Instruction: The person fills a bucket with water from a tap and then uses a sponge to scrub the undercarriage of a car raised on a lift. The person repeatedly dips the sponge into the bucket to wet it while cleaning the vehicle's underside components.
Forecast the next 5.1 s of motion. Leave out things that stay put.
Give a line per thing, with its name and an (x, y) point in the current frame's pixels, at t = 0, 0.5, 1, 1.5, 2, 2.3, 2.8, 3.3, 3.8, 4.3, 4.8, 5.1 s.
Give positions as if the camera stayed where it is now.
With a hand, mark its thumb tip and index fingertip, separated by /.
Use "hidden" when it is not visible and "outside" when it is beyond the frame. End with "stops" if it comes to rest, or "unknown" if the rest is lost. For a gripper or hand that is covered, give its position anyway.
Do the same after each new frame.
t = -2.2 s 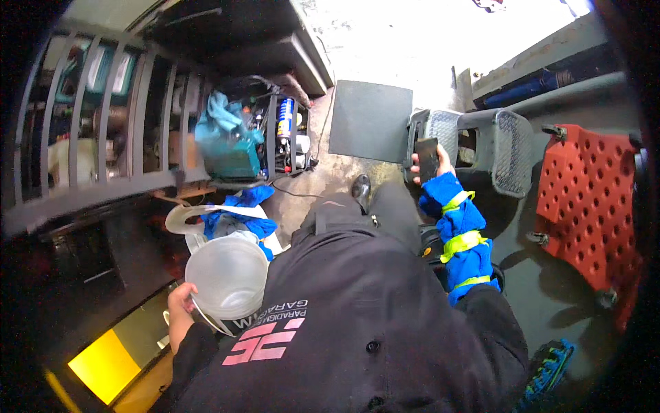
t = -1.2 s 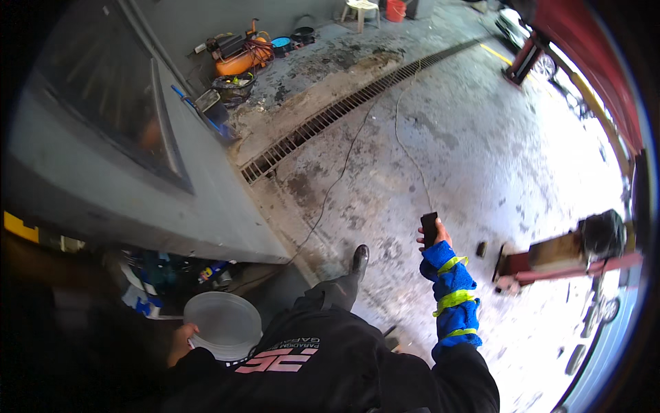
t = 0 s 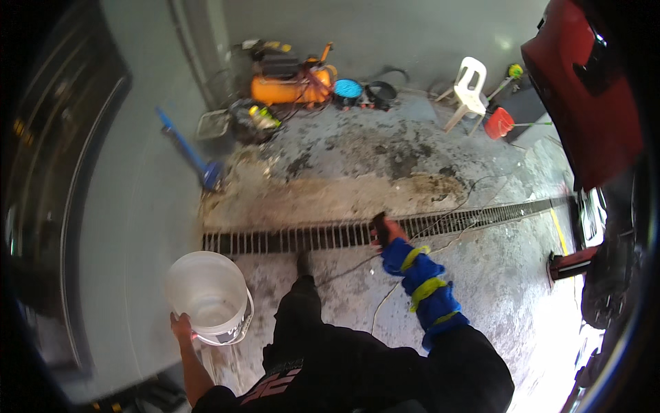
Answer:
translucent white bucket with black label: (208, 296) (323, 129) (426, 89) (480, 110) (506, 127) (513, 132) (525, 156) (523, 151) (517, 146) (495, 116) (488, 111) (493, 107)
flat black sponge: (379, 229) (416, 129) (455, 88) (494, 118) (516, 132) (522, 131) (532, 154) (533, 149) (525, 144) (505, 118) (492, 113) (500, 109)
red bucket with mop inside: (499, 123) (499, 123) (499, 123) (499, 123) (499, 123) (499, 123) (498, 122) (501, 137) (511, 130) stops
blue towel with neon yellow ties: (423, 289) (446, 174) (477, 104) (504, 123) (532, 135) (536, 132) (543, 151) (540, 149) (539, 146) (519, 125) (497, 121) (506, 116)
left hand: (186, 316)/(173, 312) (302, 125)/(290, 116) (409, 83)/(402, 78) (469, 93)/(467, 90) (497, 109)/(494, 109) (502, 111)/(494, 113) (495, 123)/(490, 121) (506, 142)/(503, 145) (509, 102)/(508, 101) (512, 86)/(513, 86) (516, 84)/(517, 83) (506, 86)/(505, 85)
right hand: (387, 218)/(377, 223) (426, 122)/(410, 122) (461, 83)/(454, 86) (498, 117)/(494, 118) (518, 131)/(517, 134) (524, 130)/(526, 134) (533, 153)/(535, 156) (533, 148)/(535, 152) (526, 144)/(527, 147) (506, 118)/(507, 121) (494, 113)/(494, 116) (501, 109)/(500, 111)

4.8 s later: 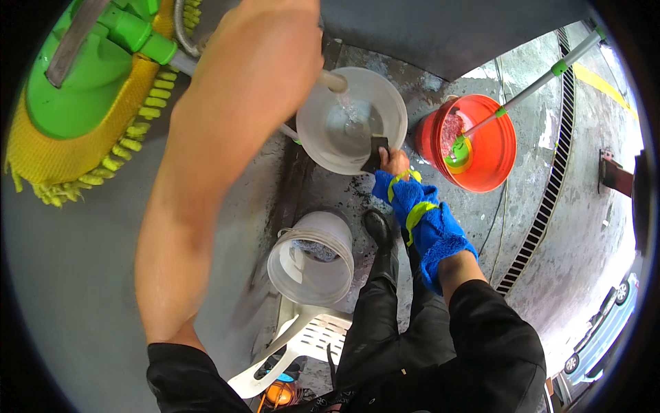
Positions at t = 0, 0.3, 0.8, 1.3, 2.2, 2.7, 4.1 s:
flat black sponge: (375, 154) (387, 140) (353, 131) (356, 129) (369, 121) (359, 117) (553, 256)
blue towel with neon yellow ties: (423, 222) (443, 229) (448, 195) (456, 187) (463, 182) (450, 200) (550, 312)
left hand: (333, 26)/outside (308, 150)/(291, 129) (346, 108)/(346, 114) (356, 101)/(346, 99) (344, 100)/(347, 105) (345, 112)/(343, 111) (281, 270)/(285, 271)
right hand: (382, 150)/(388, 154) (389, 133)/(394, 137) (357, 124)/(354, 125) (363, 123)/(362, 122) (366, 97)/(362, 107) (370, 116)/(371, 120) (544, 253)/(548, 251)

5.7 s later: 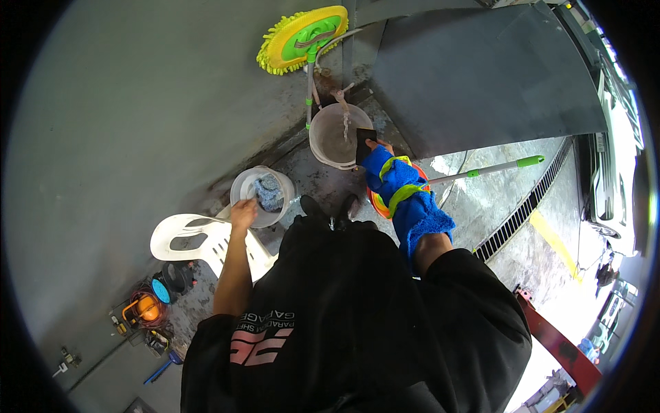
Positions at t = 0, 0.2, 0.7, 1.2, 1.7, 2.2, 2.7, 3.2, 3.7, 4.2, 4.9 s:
flat black sponge: (365, 146) (357, 142) (348, 148) (338, 156) (342, 122) (377, 127) (359, 128) (354, 134) (416, 162) (300, 185) (314, 186)
blue towel with neon yellow ties: (404, 196) (399, 200) (396, 209) (390, 205) (390, 182) (372, 221) (397, 191) (395, 193) (449, 199) (335, 238) (231, 275)
left hand: (254, 200)/(254, 203) (304, 172)/(303, 169) (373, 166)/(372, 155) (402, 228)/(412, 222) (392, 199)/(388, 220) (314, 211)/(311, 216) (383, 204)/(378, 179) (386, 207)/(384, 205) (249, 255)/(239, 269) (337, 254)/(333, 234) (229, 264)/(226, 266)
right hand: (365, 139)/(364, 137) (359, 144)/(360, 143) (356, 160)/(357, 156) (353, 154)/(355, 149) (349, 123)/(351, 119) (377, 121)/(381, 122) (361, 129)/(364, 129) (362, 136)/(367, 135) (405, 153)/(406, 153) (299, 180)/(307, 180) (313, 179)/(310, 172)

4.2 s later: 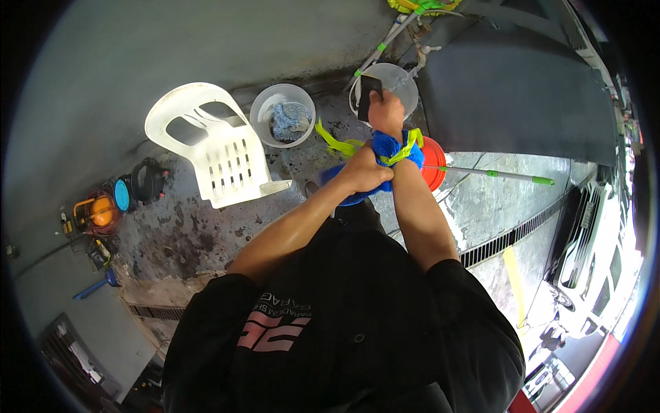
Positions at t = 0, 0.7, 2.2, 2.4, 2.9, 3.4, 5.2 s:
translucent white bucket with black label: (384, 94) (384, 94) (384, 94) (384, 94) (384, 94) (384, 94) (361, 141)
flat black sponge: (369, 97) (396, 97) (411, 113) (405, 93) (421, 87) (448, 66) (352, 293)
blue towel with neon yellow ties: (384, 160) (224, 183) (229, 155) (229, 155) (229, 155) (229, 155) hidden
left hand: (393, 170)/(390, 151) (232, 165)/(224, 169) (278, 179)/(271, 177) (302, 156)/(295, 155) (401, 82)/(401, 88) (392, 78)/(388, 80) (325, 141)/(336, 127)
right hand: (373, 91)/(377, 97) (403, 88)/(397, 84) (413, 108)/(407, 106) (408, 89)/(405, 87) (422, 81)/(421, 82) (454, 60)/(448, 56) (360, 288)/(358, 290)

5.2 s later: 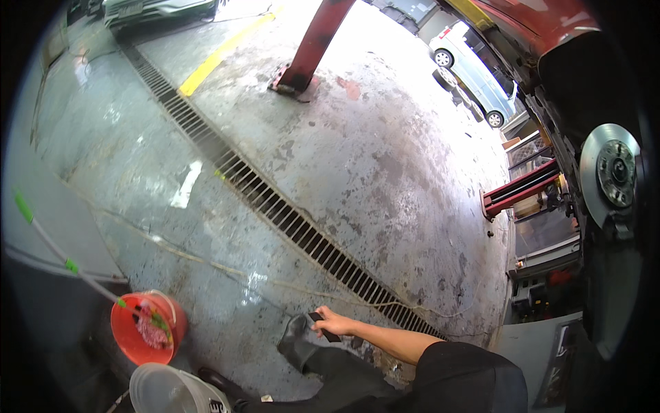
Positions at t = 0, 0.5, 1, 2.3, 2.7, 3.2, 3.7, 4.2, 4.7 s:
translucent white bucket with black label: (175, 392) (231, 318) (339, 190) (449, 111) (448, 105) (451, 90) (456, 84) (463, 80) (457, 75)
flat black sponge: (325, 326) (353, 252) (354, 179) hidden hidden hidden hidden hidden (444, 83)
left hand: outside (229, 354)/(230, 359) (338, 187)/(324, 178) (454, 100)/(447, 100) (453, 96)/(447, 96) (453, 81)/(448, 83) (458, 75)/(455, 76) (464, 70)/(463, 73) (464, 68)/(463, 72)
right hand: (312, 324)/(316, 316) (350, 256)/(337, 249) (356, 181)/(353, 180) (430, 136)/(428, 135) (433, 128)/(432, 129) (436, 115)/(436, 117) (440, 101)/(440, 103) (444, 91)/(443, 92) (444, 82)/(444, 84)

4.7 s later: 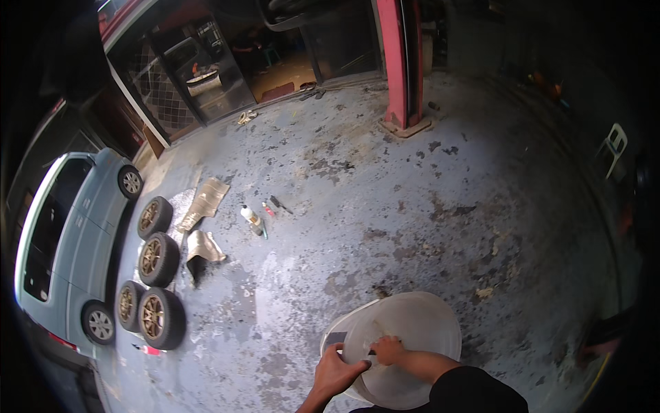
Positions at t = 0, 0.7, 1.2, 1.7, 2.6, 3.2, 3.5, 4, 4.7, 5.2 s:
translucent white bucket with black label: (394, 349) (341, 326) (332, 246) (353, 210) (323, 238) (326, 234) (344, 261) (343, 311) (318, 268) (317, 263)
flat black sponge: (372, 351) (327, 308) (379, 31) outside (325, 19) (293, 105) (300, 88) (314, 57) (338, 9) (338, 18)
left hand: (370, 363)/(342, 349) (316, 307)/(293, 285) (277, 202)/(284, 213) (284, 165)/(296, 175) (269, 193)/(279, 207) (272, 186)/(279, 200) (295, 218)/(297, 215) (309, 271)/(309, 247) (272, 226)/(272, 233) (272, 219)/(273, 230)
right hand: (377, 353)/(374, 349) (320, 314)/(330, 305) (370, 24)/(411, 19) (308, 7)/outside (308, 26)/(347, 12) (286, 119)/(307, 99) (335, 231)/(338, 229) (317, 310)/(320, 310) (305, 26)/(350, 8) (322, 25)/(357, 12)

